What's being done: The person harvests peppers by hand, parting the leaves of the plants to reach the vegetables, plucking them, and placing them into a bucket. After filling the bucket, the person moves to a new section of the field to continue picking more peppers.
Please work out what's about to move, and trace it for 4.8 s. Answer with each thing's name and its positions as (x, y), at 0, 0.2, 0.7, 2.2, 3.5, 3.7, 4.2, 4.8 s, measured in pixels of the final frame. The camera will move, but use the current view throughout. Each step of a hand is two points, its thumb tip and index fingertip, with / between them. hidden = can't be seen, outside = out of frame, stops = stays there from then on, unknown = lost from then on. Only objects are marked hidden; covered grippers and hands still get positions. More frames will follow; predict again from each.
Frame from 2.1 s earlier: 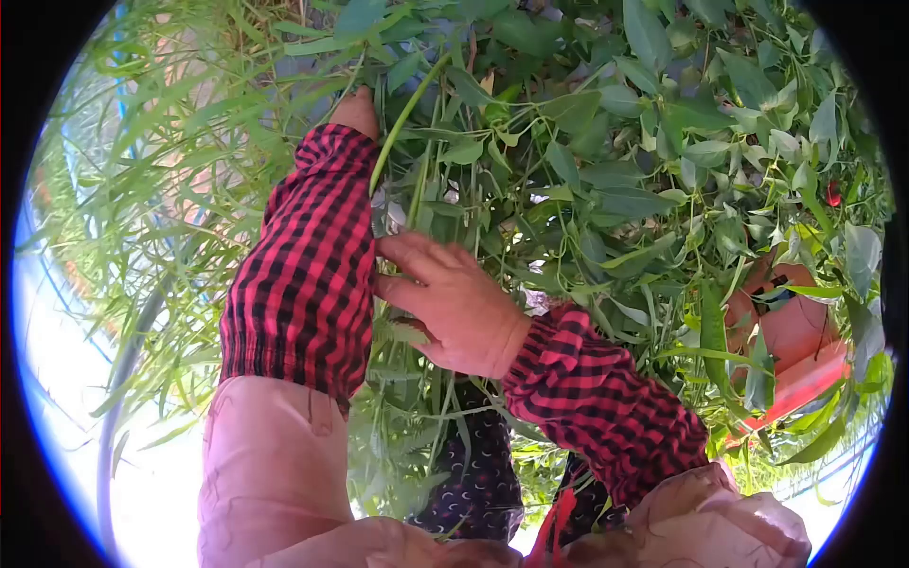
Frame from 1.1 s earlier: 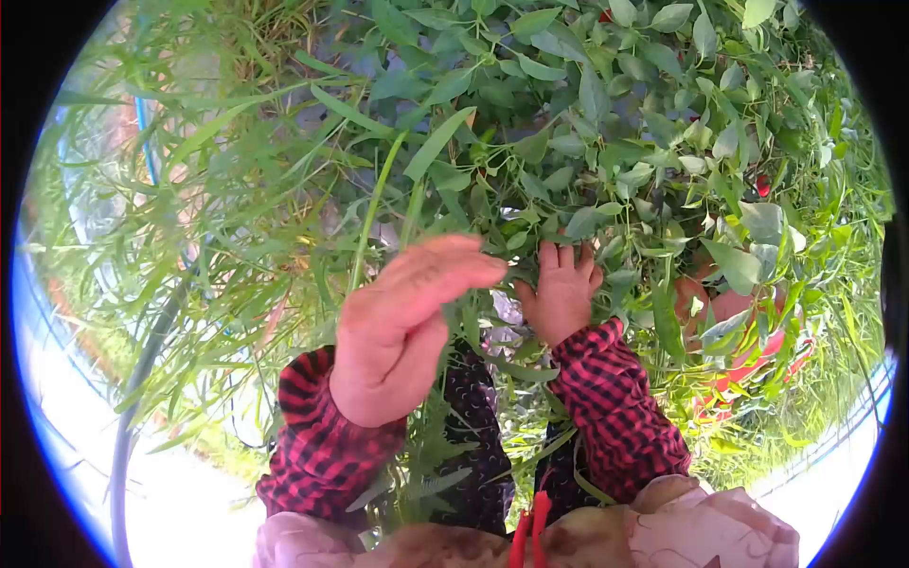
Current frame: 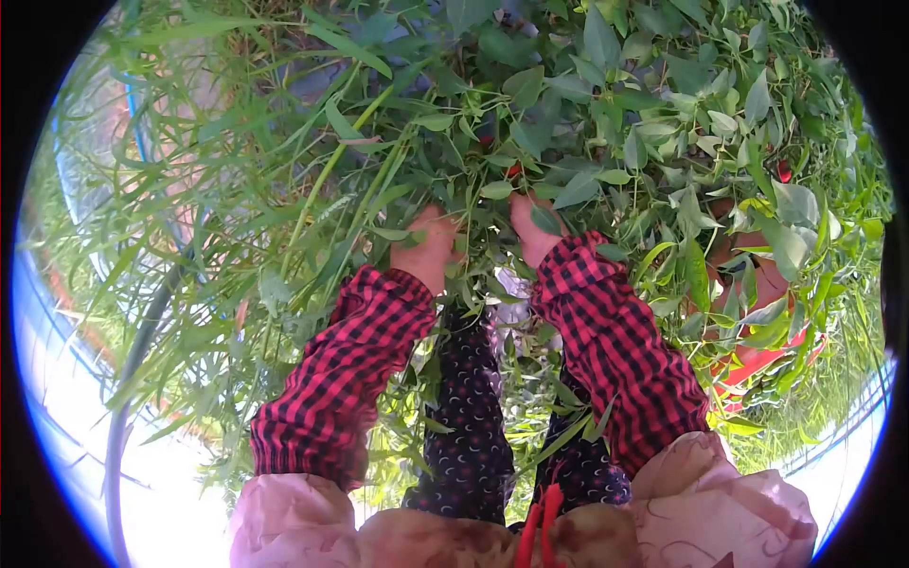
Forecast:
leafy pepper plant: (476, 156) (484, 164) (528, 164) (520, 181) (516, 194) (482, 163) (525, 181) (514, 200)
tall grassy weeds: (320, 192) (320, 192) (320, 192) (320, 192) (320, 192) (320, 192) (320, 192) (220, 208)
small handful of red peppers: (484, 142) (485, 148) (486, 162) (517, 270) (499, 299) (514, 323) (545, 374) (310, 196)
handful of dark green peppers: hidden hidden hidden hidden (564, 346) (564, 215) hidden hidden
left hand: (466, 251)/(466, 225) (477, 269)/(485, 237) (499, 167)/(505, 156) (529, 288)/(527, 267) (517, 296)/(521, 294) (557, 299)/(549, 292) (557, 389)/(549, 382) (321, 159)/(328, 145)
right hand: (503, 195)/(504, 195) (487, 217)/(487, 220) (553, 204)/(523, 208) (563, 415)/(543, 394) (592, 346)/(579, 329) (510, 234)/(525, 188) (600, 212)/(582, 187) (559, 375)/(539, 363)

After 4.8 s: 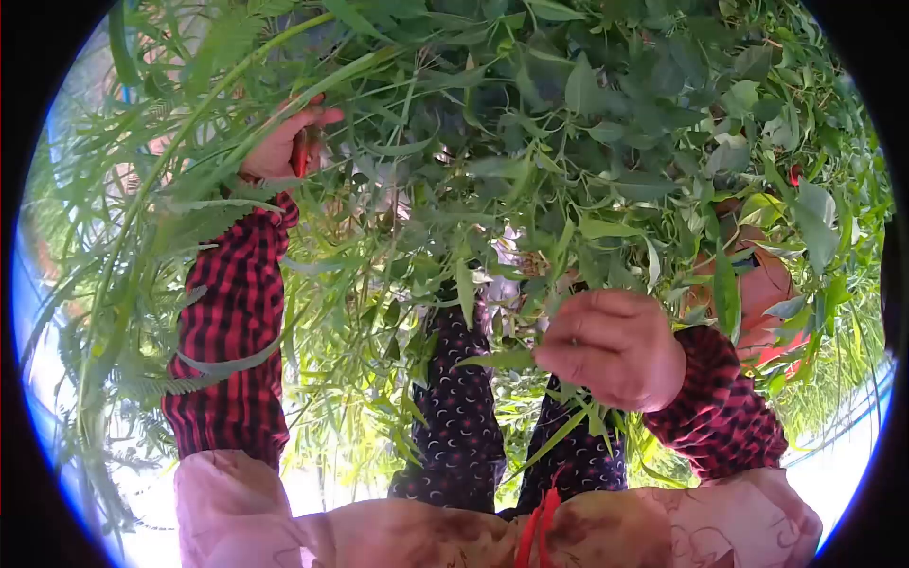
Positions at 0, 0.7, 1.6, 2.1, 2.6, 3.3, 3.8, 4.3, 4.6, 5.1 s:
leafy pepper plant: (533, 163) (518, 163) (523, 171) (502, 160) (509, 163) (687, 66) (687, 66) (585, 42) (559, 75) (550, 94)
tall grassy weeds: (199, 156) (196, 194) (226, 13) stops
small handful of red peppers: (301, 153) hidden hidden hidden hidden (778, 461) (799, 406) hidden hidden hidden
handful of dark green peppers: hidden hidden hidden hidden (538, 279) (803, 442) (828, 397) hidden hidden hidden
left hand: (316, 111)/(326, 98) (346, 219)/(360, 191) (436, 293)/(466, 266) (421, 215)/(435, 183) (412, 177)/(431, 169) (774, 477)/(797, 447) (770, 464)/(805, 435) (644, 207)/(646, 147) (539, 192)/(536, 161) (550, 218)/(544, 205)
right hand: (569, 360)/(550, 346) (527, 224)/(508, 214) (526, 227)/(508, 219) (462, 228)/(455, 218) (511, 248)/(497, 241) (800, 446)/(805, 417) (777, 437)/(783, 421) (723, 466)/(729, 457) (699, 225)/(679, 215) (620, 181)/(613, 163)

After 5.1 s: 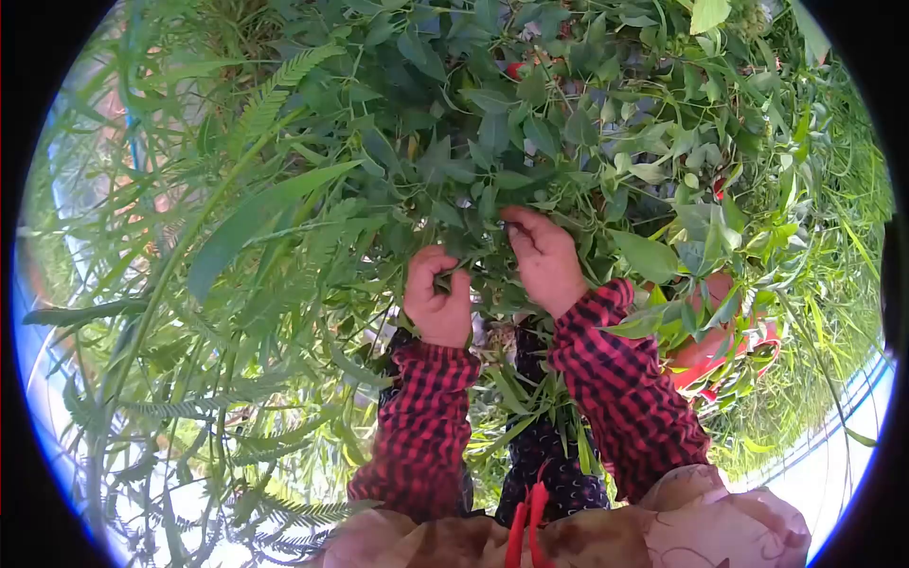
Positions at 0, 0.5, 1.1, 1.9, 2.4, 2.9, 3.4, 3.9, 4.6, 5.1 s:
leafy pepper plant: (454, 170) (450, 168) (462, 159) (435, 169) (433, 163) (428, 161) (432, 165) (431, 171) (422, 168) (435, 158)
handful of green peppers: hidden hidden hidden hidden hidden hidden (518, 192) (456, 279) (514, 287) (568, 296)
left hand: (459, 270)/(450, 261) (473, 272)/(467, 260) (459, 250)/(472, 250) (433, 217)/(434, 219) (424, 209)/(433, 218) (430, 211)/(426, 214) (440, 217)/(431, 213) (448, 228)/(453, 228) (444, 224)/(435, 229) (458, 221)/(458, 252)
right hand: (513, 234)/(507, 219) (439, 190)/(446, 170) (590, 214)/(589, 195) (501, 286)/(487, 248) (518, 232)/(518, 206) (487, 289)/(474, 263) (506, 206)/(511, 207) (460, 283)/(460, 259) (480, 197)/(479, 172) (545, 334)/(540, 274)

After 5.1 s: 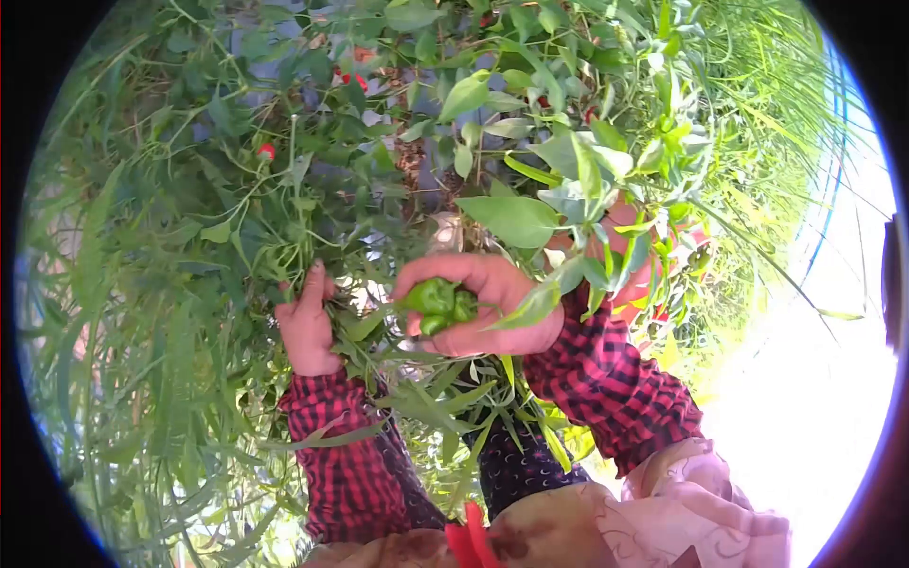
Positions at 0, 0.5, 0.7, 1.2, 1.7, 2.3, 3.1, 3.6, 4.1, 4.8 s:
leafy pepper plant: (277, 206) (277, 195) (278, 201) (281, 212) (285, 210) (261, 236) (299, 211) (247, 216) (263, 197) (255, 212)
handful of green peppers: (440, 302) (722, 311) (696, 273) hidden hidden hidden hidden hidden hidden hidden
handful of red and green peppers: (266, 152) (266, 152) (266, 152) (266, 152) (296, 171) (312, 213) (342, 280) (328, 288) (316, 294) hidden
left hand: (316, 262)/(330, 292) (315, 260)/(326, 282) (313, 260)/(326, 284) (323, 272)/(309, 259) (359, 296)/(327, 262) (385, 296)/(368, 272) (366, 283)/(356, 257) (246, 289)/(251, 273) (283, 281)/(302, 267) (263, 277)/(266, 296)
right hand: (434, 352)/(399, 292) (701, 308)/(713, 295) (695, 305)/(709, 281) (268, 165)/(266, 138) (290, 189)/(273, 161) (305, 182)/(311, 174) (344, 292)/(310, 254) (417, 172)/(411, 188) (295, 329)/(281, 315) (356, 51)/(353, 52)

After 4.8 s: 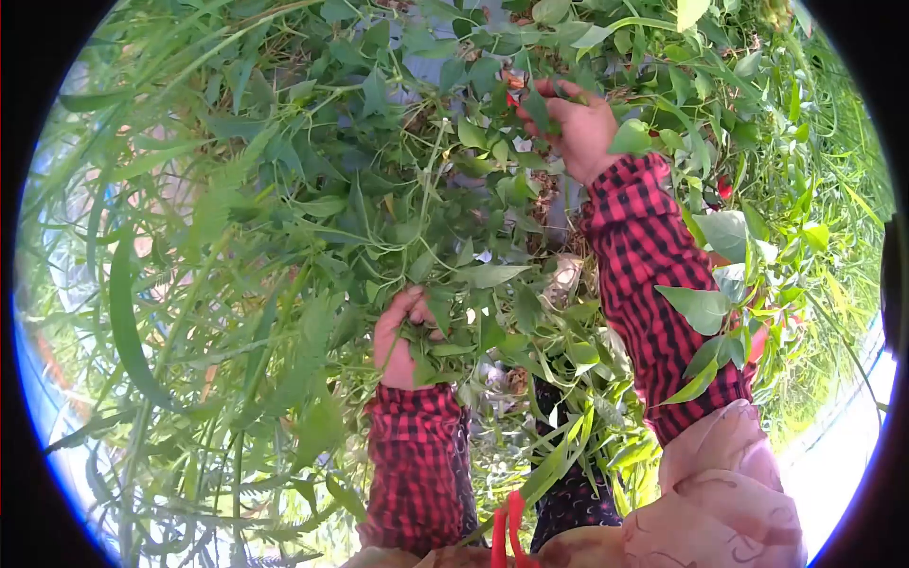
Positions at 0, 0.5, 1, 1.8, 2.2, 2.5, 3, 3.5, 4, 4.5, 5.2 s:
leafy pepper plant: (412, 220) (413, 229) (422, 218) (424, 215) (418, 210) (397, 219) (409, 208) (407, 206) (353, 236) (324, 218) (345, 225)
handful of red and green peppers: hidden hidden (560, 166) (556, 230) (496, 415) (555, 140) (544, 168) (527, 210) hidden hidden hidden
left hand: (407, 286)/(407, 306) (421, 290)/(419, 308) (427, 284)/(427, 305) (427, 281)/(429, 299) (421, 279)/(431, 293) (399, 283)/(411, 293) (402, 286)/(419, 285) (411, 290)/(415, 292) (491, 335)/(475, 319) (424, 250)/(412, 207) (364, 288)/(355, 257)
right hand: (539, 83)/(531, 82) (486, 133)/(476, 134) (553, 156)/(540, 139) (524, 235)/(526, 181) (496, 394)/(449, 376) (534, 120)/(544, 116) (508, 184)/(506, 157) (514, 172)/(499, 163) (371, 182)/(373, 161) (430, 221)/(404, 181) (431, 272)/(371, 227)

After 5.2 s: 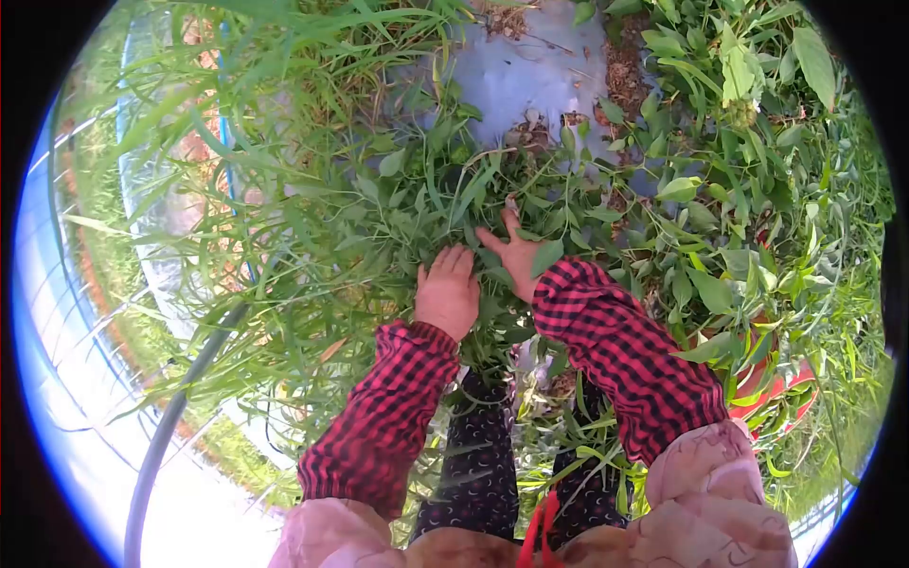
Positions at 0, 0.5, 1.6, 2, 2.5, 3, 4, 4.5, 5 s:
leafy pepper plant: (462, 220) (485, 226) (475, 230) (466, 239) (456, 235) (492, 241) (469, 230) (470, 235) (514, 250)
tall grassy weeds: (298, 256) (298, 256) (297, 185) (293, 161) (263, 119) (294, 198) stops
left hand: (468, 273)/(465, 247) (431, 165)/(412, 155) (420, 141)/(393, 142) (383, 163)/(371, 163) (344, 123)/(335, 123) (456, 128)/(463, 111) (462, 296)/(465, 277) (465, 301)/(464, 277) (452, 293)/(449, 273)
right hand: (521, 272)/(481, 226) (537, 249)/(510, 229) (520, 248)/(506, 232) (519, 255)/(499, 238) (511, 247)/(490, 229) (523, 240)/(520, 238) (539, 274)/(502, 240) (532, 276)/(497, 240) (601, 372)/(594, 349)

